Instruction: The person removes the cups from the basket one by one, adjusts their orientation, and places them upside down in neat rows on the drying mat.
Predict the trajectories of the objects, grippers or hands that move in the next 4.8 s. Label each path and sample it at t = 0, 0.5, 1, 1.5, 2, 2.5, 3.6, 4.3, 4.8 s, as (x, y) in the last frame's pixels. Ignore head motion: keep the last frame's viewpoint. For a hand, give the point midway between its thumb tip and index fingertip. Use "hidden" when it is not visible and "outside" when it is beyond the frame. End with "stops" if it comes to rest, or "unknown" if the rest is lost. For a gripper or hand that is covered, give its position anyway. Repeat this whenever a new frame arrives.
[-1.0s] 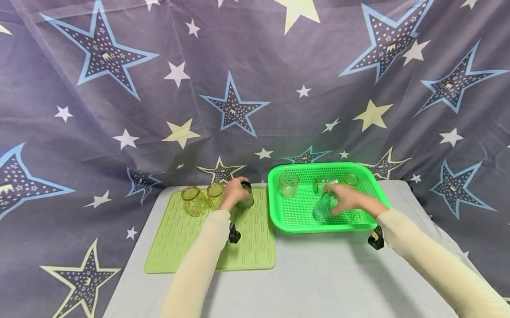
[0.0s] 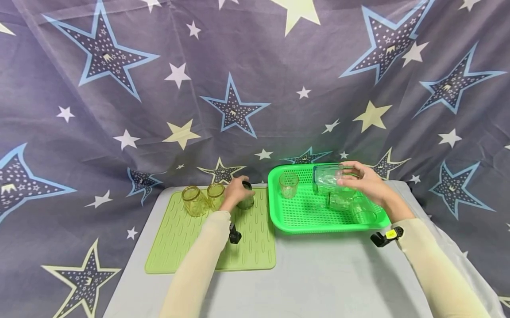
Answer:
blue translucent glass: (330, 176) (322, 169) (311, 168) (300, 168) (293, 172) (288, 173) (232, 192) (195, 212) (190, 223)
left hand: (246, 184) (246, 166) (261, 156) (273, 158) (279, 164) (273, 167) (219, 184) (191, 206) (187, 217)
right hand: (331, 173) (325, 166) (315, 165) (304, 167) (298, 168) (292, 170) (313, 166) (320, 178) (325, 187)

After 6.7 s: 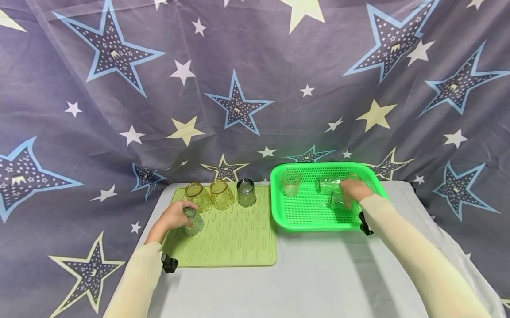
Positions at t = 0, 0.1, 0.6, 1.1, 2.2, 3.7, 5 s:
light green translucent glass: (341, 201) (340, 201) (333, 202) (330, 204) (344, 184) (297, 161) (255, 170)
left hand: (191, 217) (191, 217) (191, 218) (191, 218) (191, 209) (273, 156) (243, 165)
right hand: (341, 201) (341, 202) (332, 201) (328, 201) (335, 180) (302, 157) (288, 156)

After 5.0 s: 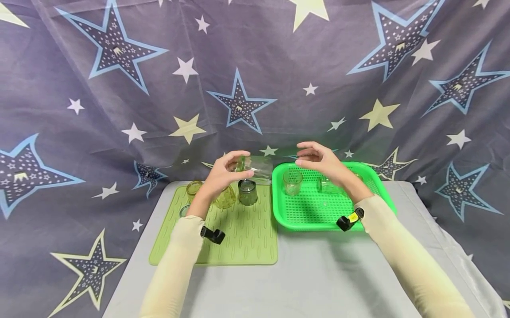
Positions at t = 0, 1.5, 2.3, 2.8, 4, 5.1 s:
light green translucent glass: (257, 169) (218, 213) (218, 213) (218, 215) (219, 217) (214, 213)
pink translucent glass: (292, 182) (291, 182) (291, 182) (294, 181) (311, 182) (307, 157)
left hand: (245, 163) (214, 208) (215, 211) (215, 212) (215, 211) (262, 162)
right hand: (290, 155) (282, 175) (281, 177) (284, 178) (307, 180) (312, 155)

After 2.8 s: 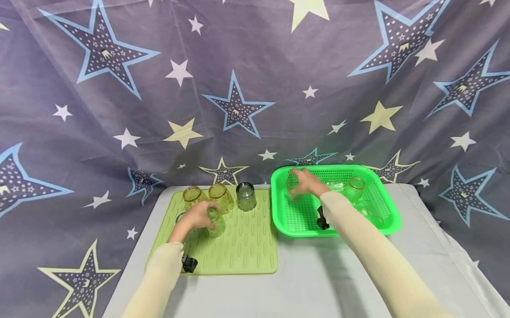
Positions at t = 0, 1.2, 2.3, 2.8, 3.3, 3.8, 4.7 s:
pink translucent glass: (294, 185) (311, 186) (307, 162) (294, 170) (289, 172) (285, 173) (252, 181)
left hand: (212, 218) (212, 217) (260, 167) (271, 160) (273, 164) (269, 164) (239, 173)
right hand: (284, 182) (307, 184) (313, 160) (298, 168) (292, 169) (289, 169) (307, 157)

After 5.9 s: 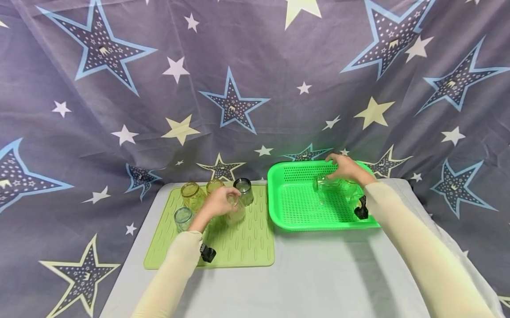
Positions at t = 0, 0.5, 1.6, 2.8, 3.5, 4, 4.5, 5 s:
light green translucent glass: (326, 184) (326, 184) (323, 181) (320, 184) (311, 189) (312, 191) (315, 190) (312, 176)
right hand: (318, 169) (319, 175) (324, 180) (318, 187) (309, 189) (307, 187) (309, 183) (308, 167)

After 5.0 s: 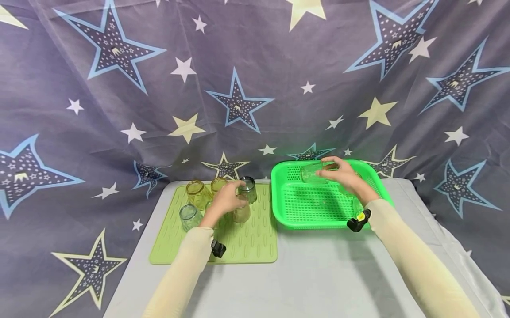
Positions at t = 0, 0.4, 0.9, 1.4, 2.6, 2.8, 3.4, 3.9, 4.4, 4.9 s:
light green translucent glass: (316, 171) (303, 163) (289, 162) (283, 164) (270, 168) (257, 170) (221, 191) (208, 209) (199, 220) (200, 230)
left hand: (241, 191) (259, 169) (270, 159) (267, 161) (255, 163) (243, 166) (216, 191) (203, 208) (196, 219) (192, 226)
right hand: (311, 166) (304, 157) (290, 156) (283, 158) (294, 152) (302, 151) (321, 154) (333, 158) (336, 161) (333, 163)

